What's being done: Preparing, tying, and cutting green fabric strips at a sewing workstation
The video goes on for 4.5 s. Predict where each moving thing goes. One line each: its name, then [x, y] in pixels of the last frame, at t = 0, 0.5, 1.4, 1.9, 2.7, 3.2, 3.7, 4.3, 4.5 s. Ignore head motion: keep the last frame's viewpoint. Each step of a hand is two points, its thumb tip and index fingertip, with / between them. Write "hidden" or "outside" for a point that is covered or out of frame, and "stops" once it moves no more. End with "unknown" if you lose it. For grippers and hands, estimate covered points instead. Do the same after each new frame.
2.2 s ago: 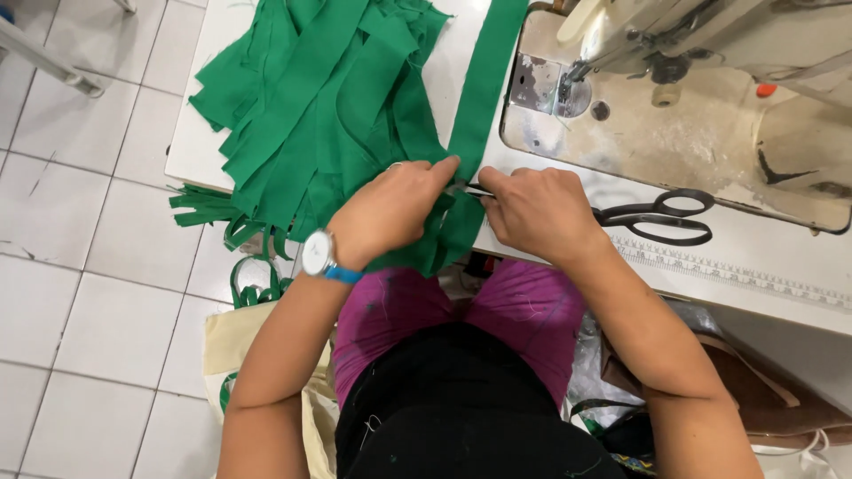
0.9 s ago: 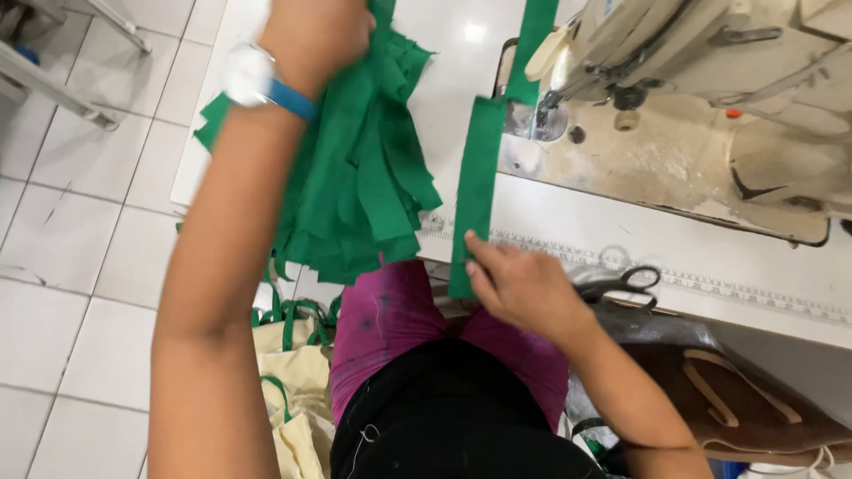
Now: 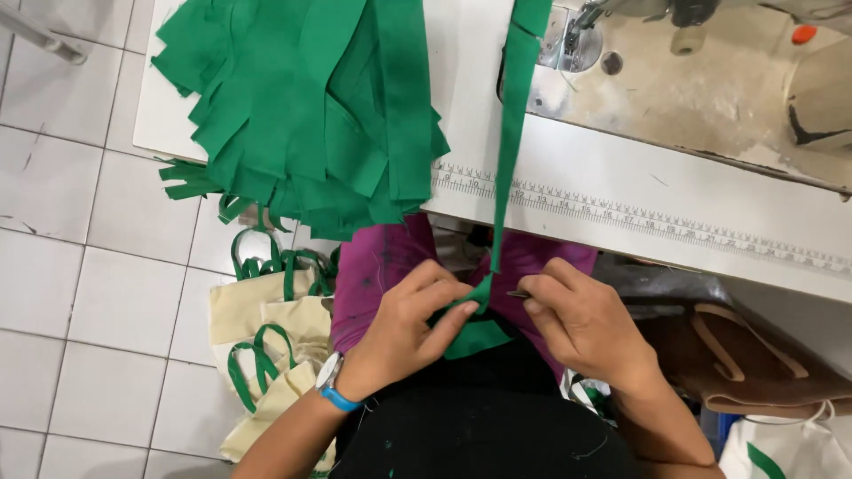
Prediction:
black scissors: [586, 298] [622, 315] [527, 330] [613, 320] [558, 264] [530, 285] [575, 286] [616, 271] [603, 277]
green fabric strip: [474, 333] [487, 333] [355, 101] [355, 101] [355, 101] hidden hidden hidden hidden
green fabric strip: [510, 146] [514, 185] [469, 283] [489, 326] [503, 354] [345, 109] [351, 89] stops
green fabric strip: hidden hidden [540, 80] [508, 189] [522, 239] [477, 252] [465, 286] [501, 255] [490, 328]
green fabric strip: hidden hidden hidden hidden hidden [539, 26] [522, 86] [509, 133] [513, 217]
left hand: [474, 307]/[476, 298] [490, 316]/[490, 311] [519, 202]/[474, 189] [494, 318]/[488, 314] [503, 367]/[491, 359] outside [490, 222]/[479, 219] [500, 264]/[492, 262] [494, 338]/[489, 332]
right hand: [531, 301]/[525, 290] [514, 296]/[517, 282] [457, 341]/[449, 327] [531, 310]/[526, 294] [531, 264]/[519, 252] [477, 279]/[485, 285] [542, 295]/[504, 277] [525, 262]/[519, 248] [524, 252]/[498, 224]

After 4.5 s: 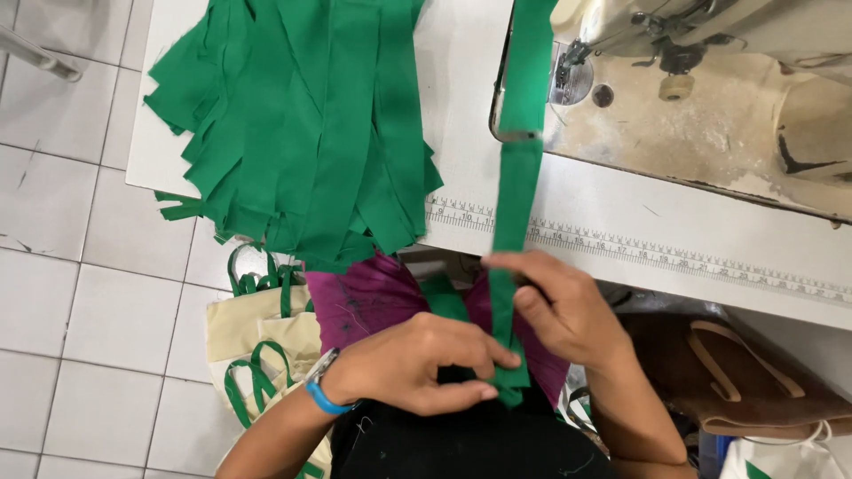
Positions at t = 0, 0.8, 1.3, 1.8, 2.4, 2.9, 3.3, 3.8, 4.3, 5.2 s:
black scissors: [599, 317] [553, 340] [638, 325] [551, 282] [552, 328] [598, 312] [632, 326] [549, 287] [545, 335] [621, 306]
green fabric strip: [486, 373] [311, 104] [311, 104] [311, 104] hidden hidden hidden hidden hidden hidden
green fabric strip: [509, 253] [496, 341] [504, 328] [503, 360] [400, 243] [291, 120] [291, 120] [291, 120] hidden hidden
green fabric strip: [527, 60] [499, 147] [526, 187] [512, 220] [481, 269] [469, 353] [485, 311] [508, 355] [449, 289] [303, 127]
green fabric strip: hidden hidden hidden hidden [542, 75] [521, 174] [525, 185] [524, 227] [483, 300] [498, 304]
green fabric strip: hidden hidden hidden hidden hidden hidden hidden hidden [524, 76] [512, 161]
left hand: [490, 386]/[485, 378] [490, 290]/[474, 289] [509, 328]/[493, 325] [501, 360]/[492, 355] [438, 95]/[399, 42] [491, 305]/[481, 301] [507, 309]/[494, 309] [501, 366]/[490, 362] [453, 103]/[406, 63] [502, 320]/[494, 317]
right hand: [519, 292]/[493, 260] [558, 340]/[502, 324] [524, 313]/[529, 304] [533, 291]/[525, 278] [484, 327]/[507, 332] [553, 308]/[526, 296] [524, 297]/[533, 287] [523, 281]/[520, 281] [476, 340]/[507, 349] [532, 284]/[524, 278]

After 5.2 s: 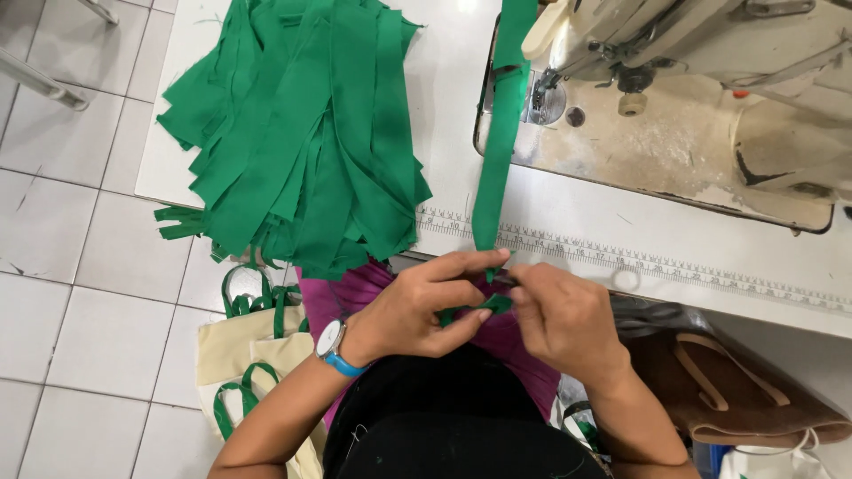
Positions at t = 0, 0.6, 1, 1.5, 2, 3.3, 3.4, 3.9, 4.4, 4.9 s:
black scissors: [599, 303] [521, 311] [548, 332] [602, 300] [529, 280] [601, 319] [604, 318] [530, 296] [520, 353] [604, 326]
green fabric strip: [486, 306] [409, 203] [352, 127] [352, 127] [352, 127] hidden hidden hidden hidden hidden
green fabric strip: [495, 173] [466, 286] [449, 348] [478, 301] [493, 368] [380, 153] [380, 153] hidden hidden hidden
green fabric strip: hidden [504, 52] [489, 130] [504, 175] [500, 243] [475, 322] [475, 326] [408, 282] [313, 134] [313, 134]
green fabric strip: hidden hidden hidden hidden [533, 37] [506, 189] [502, 182] [500, 258] [445, 335] [480, 316]
green fabric strip: hidden hidden hidden hidden hidden hidden hidden [513, 49] [490, 102] [513, 187]
left hand: [489, 315]/[482, 314] [388, 60]/[363, 16] [474, 247]/[453, 246] [491, 308]/[481, 308] [488, 377]/[470, 374] [483, 309]/[476, 309] [482, 312]/[475, 311] [420, 208]/[427, 214] [485, 240]/[467, 243] [479, 329]/[475, 326]
right hand: [517, 285]/[510, 281] [465, 318]/[488, 332] [521, 347]/[485, 340] [509, 292]/[516, 283] [506, 283]/[504, 283] [507, 298]/[505, 286] [511, 295]/[503, 283] [500, 292]/[499, 299] [472, 370]/[463, 356] [499, 304]/[509, 293]

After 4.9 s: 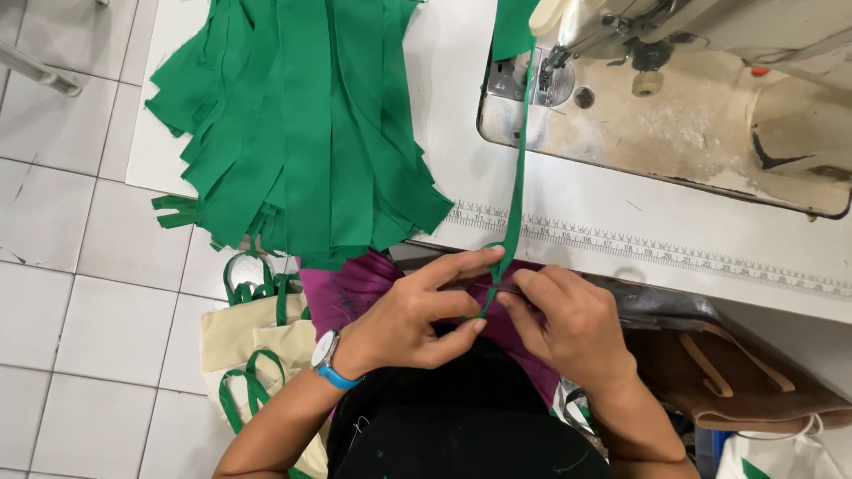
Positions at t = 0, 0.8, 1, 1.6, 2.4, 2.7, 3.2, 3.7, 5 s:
black scissors: [612, 317] [525, 318] [530, 334] [600, 313] [534, 297] [532, 314] [534, 342] [609, 325] [577, 311]
green fabric strip: [485, 306] [350, 152] [309, 106] [309, 106] [309, 106] hidden hidden hidden hidden
green fabric strip: [519, 173] [496, 250] [473, 277] [462, 309] [478, 364] [403, 241] [353, 150] [353, 150] hidden
green fabric strip: hidden [510, 43] [510, 67] [493, 176] [495, 243] [492, 276] [453, 367] [487, 327] [351, 148]
green fabric strip: hidden hidden hidden hidden hidden hidden [497, 119] [495, 179] [479, 318]
left hand: [483, 321]/[479, 317] [376, 36]/outside [511, 216]/[463, 193] [488, 318]/[473, 312] [493, 375]/[477, 366] [415, 159]/[395, 134] [470, 267]/[456, 261] [492, 322]/[473, 316] [486, 320]/[466, 310]
right hand: [504, 294]/[514, 282] [483, 312]/[503, 332] [463, 351]/[480, 357] [508, 306]/[516, 291] [511, 293]/[504, 296] [494, 302]/[507, 322] [490, 373]/[472, 342] [503, 308]/[507, 294] [522, 309]/[515, 289]

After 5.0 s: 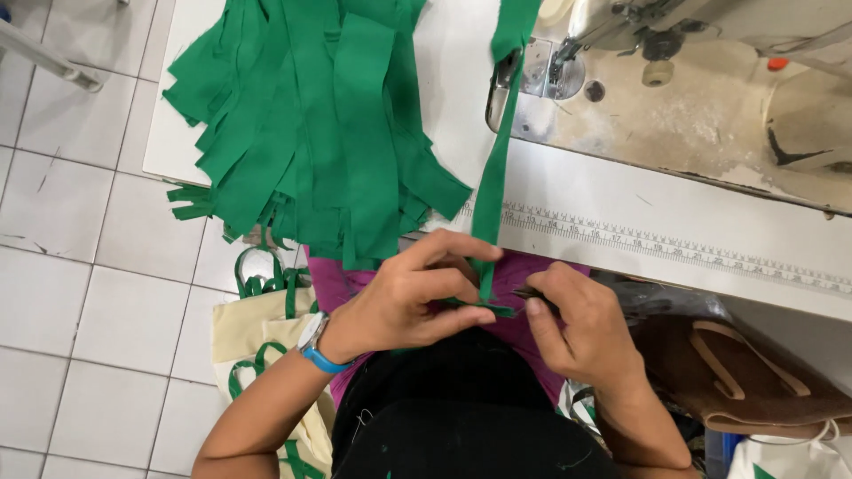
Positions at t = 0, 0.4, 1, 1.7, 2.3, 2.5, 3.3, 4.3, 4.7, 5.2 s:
black scissors: [586, 306] [617, 325] [535, 305] [577, 292] [598, 306] [533, 279] [548, 325] [586, 303] [533, 285] [535, 299]
green fabric strip: [486, 310] [502, 324] [427, 265] [374, 130] hidden hidden hidden hidden hidden hidden
green fabric strip: [493, 180] [509, 185] [496, 260] [451, 306] [476, 303] [496, 384] [274, 131] [274, 131] [274, 131] hidden
green fabric strip: hidden hidden [524, 57] [495, 151] [495, 171] [500, 246] [452, 350] [462, 302] [439, 339] [321, 85]
green fabric strip: hidden hidden hidden hidden hidden [514, 64] [493, 134] [486, 171] [500, 267] [495, 263]
left hand: [493, 312]/[473, 301] [507, 328]/[481, 315] [451, 228]/[434, 219] [482, 284]/[466, 278] [492, 314]/[475, 308] [493, 390]/[481, 377] [467, 263]/[455, 258] [481, 312]/[467, 310] [467, 303]/[456, 291] [365, 69]/[305, 23]
right hand: [530, 303]/[523, 284] [515, 309]/[509, 297] [497, 297]/[503, 305] [541, 294]/[523, 293] [518, 285]/[508, 275] [504, 273]/[502, 267] [510, 345]/[477, 313] [517, 294]/[512, 287] [499, 278]/[509, 297] [497, 291]/[510, 305]

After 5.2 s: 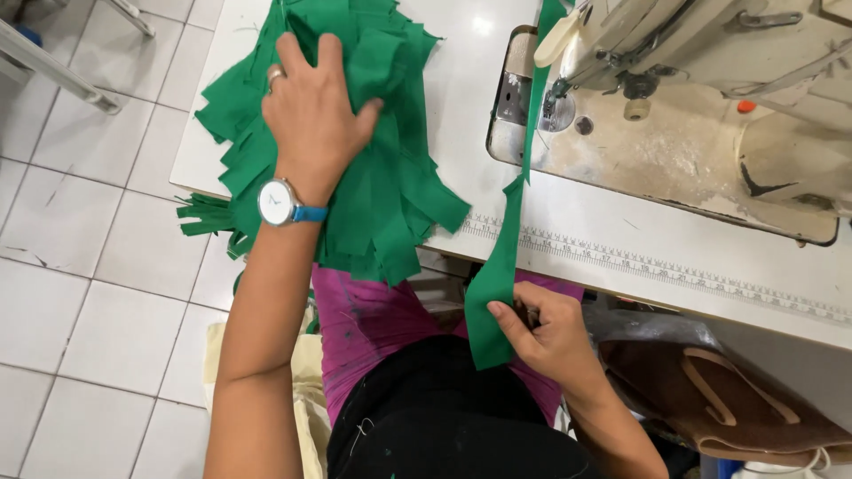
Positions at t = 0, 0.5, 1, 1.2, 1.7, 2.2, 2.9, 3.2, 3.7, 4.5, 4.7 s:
black scissors: [530, 314] [532, 312] [530, 317] [519, 325] [589, 307] [525, 274] [515, 335] [549, 315] [573, 307] [517, 332] [553, 307]
green fabric strip: [339, 113] [334, 100] [317, 107] [309, 111] [309, 111] [309, 111] [309, 111] [309, 111] [309, 111] hidden hidden
green fabric strip: [493, 279] [494, 275] [474, 285] [457, 296] [473, 304] [480, 338] [364, 91] [364, 91] [364, 91] hidden hidden
green fabric strip: [537, 93] [537, 93] [537, 93] [524, 109] [489, 194] [497, 209] [452, 315] [445, 321] [473, 313] [341, 134] [341, 134]
green fabric strip: hidden hidden hidden hidden hidden hidden [518, 119] [484, 167] [482, 199] [451, 306] [452, 324]
green fabric strip: hidden hidden hidden hidden hidden hidden hidden [492, 50] [495, 59] [508, 109] [496, 140]
left hand: [378, 101]/[328, 59] outside [413, 81]/[377, 15] [501, 215]/[465, 195] [473, 310]/[470, 310] [474, 340]/[469, 339] [505, 229]/[452, 223] [461, 288]/[455, 282] [464, 323]/[461, 320] [498, 237]/[461, 220] [469, 268]/[463, 263]
right hand: [494, 306]/[507, 320] [494, 304]/[499, 314] [476, 318]/[505, 336] [460, 334]/[478, 340] [507, 306]/[510, 290] [517, 279]/[504, 277] [450, 346]/[470, 351] [514, 314]/[493, 318] [500, 293]/[493, 286] [455, 340]/[475, 339] [526, 312]/[498, 295]

